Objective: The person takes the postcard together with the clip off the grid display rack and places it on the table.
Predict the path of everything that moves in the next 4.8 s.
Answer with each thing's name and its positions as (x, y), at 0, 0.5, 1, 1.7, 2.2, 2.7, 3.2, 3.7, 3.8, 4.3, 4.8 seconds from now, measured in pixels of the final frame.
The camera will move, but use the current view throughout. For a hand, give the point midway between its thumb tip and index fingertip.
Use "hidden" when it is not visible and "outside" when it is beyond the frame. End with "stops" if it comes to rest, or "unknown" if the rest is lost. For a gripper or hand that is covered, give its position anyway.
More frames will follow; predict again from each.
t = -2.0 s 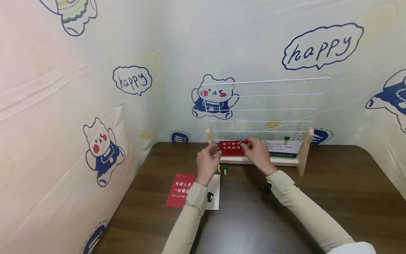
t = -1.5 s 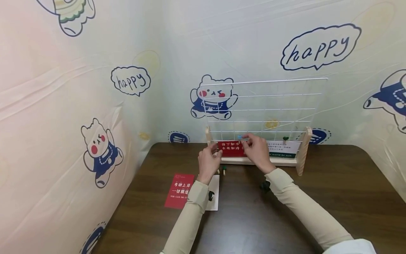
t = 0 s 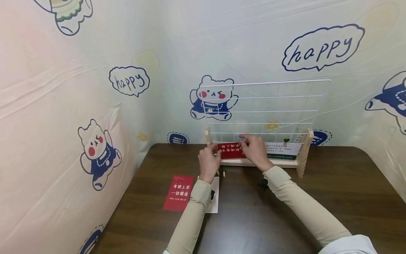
red landscape postcard: (234, 150) (234, 151) (234, 151) (234, 151) (235, 154) (235, 158) (237, 163) (238, 167) (238, 168) (240, 171) (240, 177)
left hand: (214, 147) (213, 147) (213, 147) (214, 147) (214, 149) (214, 154) (214, 158) (215, 161) (216, 162) (217, 164) (218, 170)

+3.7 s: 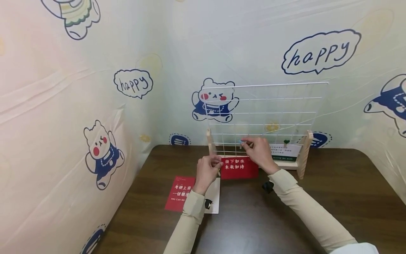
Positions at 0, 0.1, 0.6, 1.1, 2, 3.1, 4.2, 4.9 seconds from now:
red landscape postcard: (239, 168) (239, 168) (241, 171) (241, 177) (242, 185) (242, 195) stops
blue heart clip: (242, 144) (242, 144) (243, 147) (242, 149) (238, 154) (234, 164) (233, 170) (233, 170)
left hand: (217, 162) (217, 163) (218, 165) (219, 170) (218, 177) (219, 188) stops
right hand: (235, 142) (235, 142) (237, 143) (236, 145) (233, 152) (228, 163) (228, 168) (228, 167)

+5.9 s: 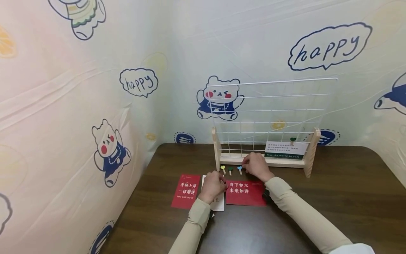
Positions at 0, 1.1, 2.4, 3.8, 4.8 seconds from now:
left hand: (221, 185) (227, 169) (246, 156) (263, 149) (262, 149)
right hand: (237, 165) (244, 159) (271, 142) (284, 137) (286, 138)

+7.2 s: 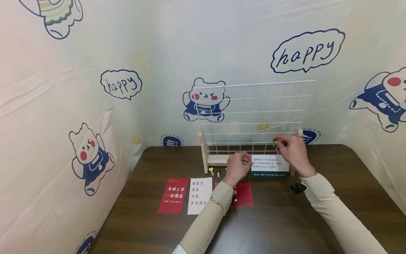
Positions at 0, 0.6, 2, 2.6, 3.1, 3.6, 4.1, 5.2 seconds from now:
white and green postcard: (270, 166) (272, 176) (273, 187) (273, 190) stops
dark green heart clip: (275, 143) (271, 147) (263, 156) (262, 160) (262, 165) (263, 167) stops
left hand: (246, 161) (248, 170) (250, 180) (250, 184) (249, 184) stops
right hand: (269, 140) (266, 142) (259, 152) (256, 158) (257, 164) (259, 166) (259, 168) (259, 170)

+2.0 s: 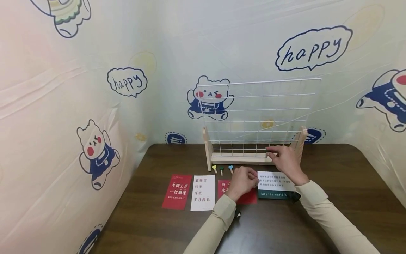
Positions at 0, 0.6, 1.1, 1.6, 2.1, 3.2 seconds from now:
dark green heart clip: (267, 155) (265, 159) (266, 164) (267, 166) stops
right hand: (262, 150) (260, 157) (261, 162) (262, 164) (262, 166) (262, 169)

